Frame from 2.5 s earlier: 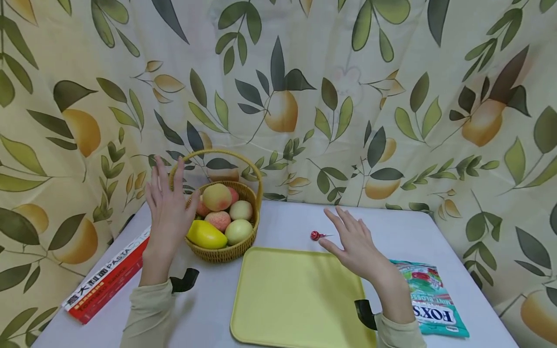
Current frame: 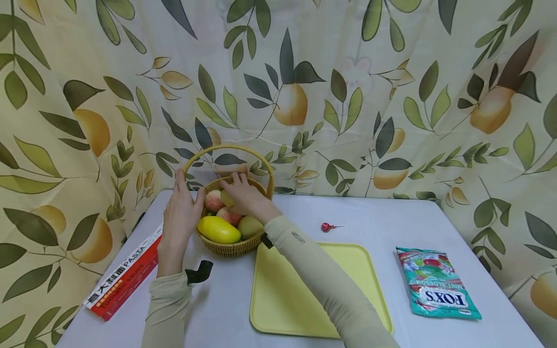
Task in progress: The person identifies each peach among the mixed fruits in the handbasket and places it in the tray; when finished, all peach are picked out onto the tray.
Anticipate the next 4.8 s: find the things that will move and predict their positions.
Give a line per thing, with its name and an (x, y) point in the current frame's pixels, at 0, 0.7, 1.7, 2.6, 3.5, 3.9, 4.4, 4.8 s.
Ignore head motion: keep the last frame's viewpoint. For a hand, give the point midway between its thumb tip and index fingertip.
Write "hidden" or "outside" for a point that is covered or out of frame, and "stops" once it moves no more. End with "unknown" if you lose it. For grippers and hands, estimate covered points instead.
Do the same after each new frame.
yellowish peach with red blush: (231, 197) (274, 219) (284, 224) (280, 257) stops
right hand: (234, 197) (277, 222) (290, 222) (281, 253) (280, 249) (280, 233) (255, 209) (249, 196)

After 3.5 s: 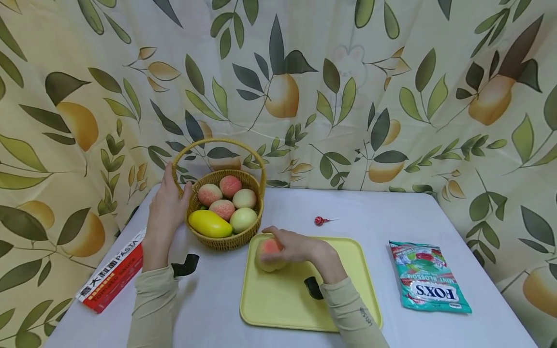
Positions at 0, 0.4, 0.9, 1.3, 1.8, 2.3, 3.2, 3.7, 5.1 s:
pale peach with pink top: (245, 199) (245, 199) (245, 199) (242, 198) (241, 200) (239, 195) (259, 209) (293, 227) (309, 248)
right hand: (272, 244) (271, 228) (246, 204) (241, 191) (246, 189) (242, 193) (262, 211) (294, 230) (311, 253)

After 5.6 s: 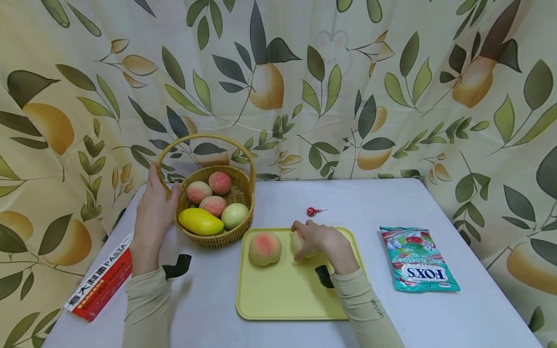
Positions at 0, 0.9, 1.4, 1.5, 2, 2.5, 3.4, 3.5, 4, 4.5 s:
pink speckled peach: (219, 183) (219, 183) (219, 183) (219, 183) (219, 183) (219, 183) (224, 190) (225, 190) (232, 194) (274, 213)
right hand: (304, 246) (299, 228) (261, 216) (256, 216) (242, 209) (223, 189) (230, 186) (231, 187) (240, 195) (274, 216)

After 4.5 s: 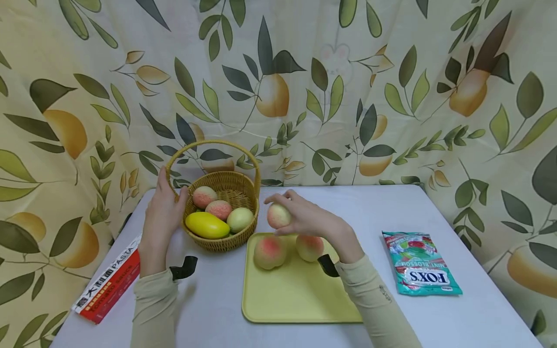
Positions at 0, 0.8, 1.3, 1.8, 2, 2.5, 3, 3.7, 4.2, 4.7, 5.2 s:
pink speckled peach: (279, 216) (348, 221) (349, 232) (344, 244) stops
right hand: (280, 219) (347, 222) (347, 230) (345, 238) (345, 241) (348, 240) (340, 226) (252, 210) (211, 198) (206, 194) (203, 193)

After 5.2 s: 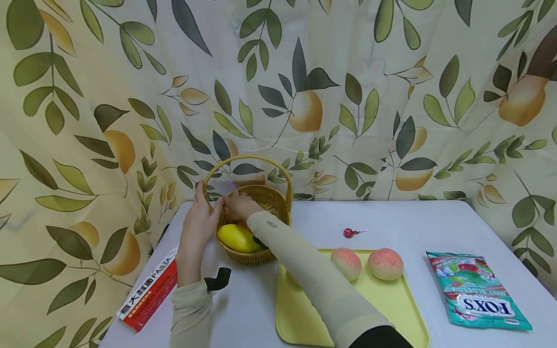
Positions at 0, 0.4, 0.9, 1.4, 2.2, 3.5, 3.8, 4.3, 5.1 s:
pink speckled peach: (231, 212) (239, 203) (267, 208) (292, 240) (312, 272) hidden (303, 313) (303, 309) (306, 305)
right hand: (235, 205) (243, 202) (269, 210) (293, 237) (316, 279) unknown

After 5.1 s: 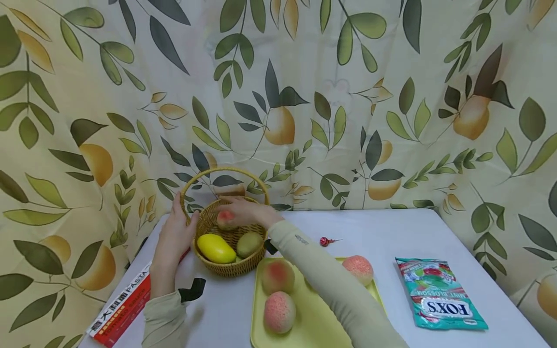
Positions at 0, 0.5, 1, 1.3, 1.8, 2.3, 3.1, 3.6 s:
pink and cream peach: (227, 218) (227, 219) (239, 222) (243, 222) (278, 244) (320, 275) (323, 304) (321, 306)
right hand: (229, 216) (229, 215) (244, 228) (246, 224) (282, 249) (318, 284) (331, 315) (329, 314)

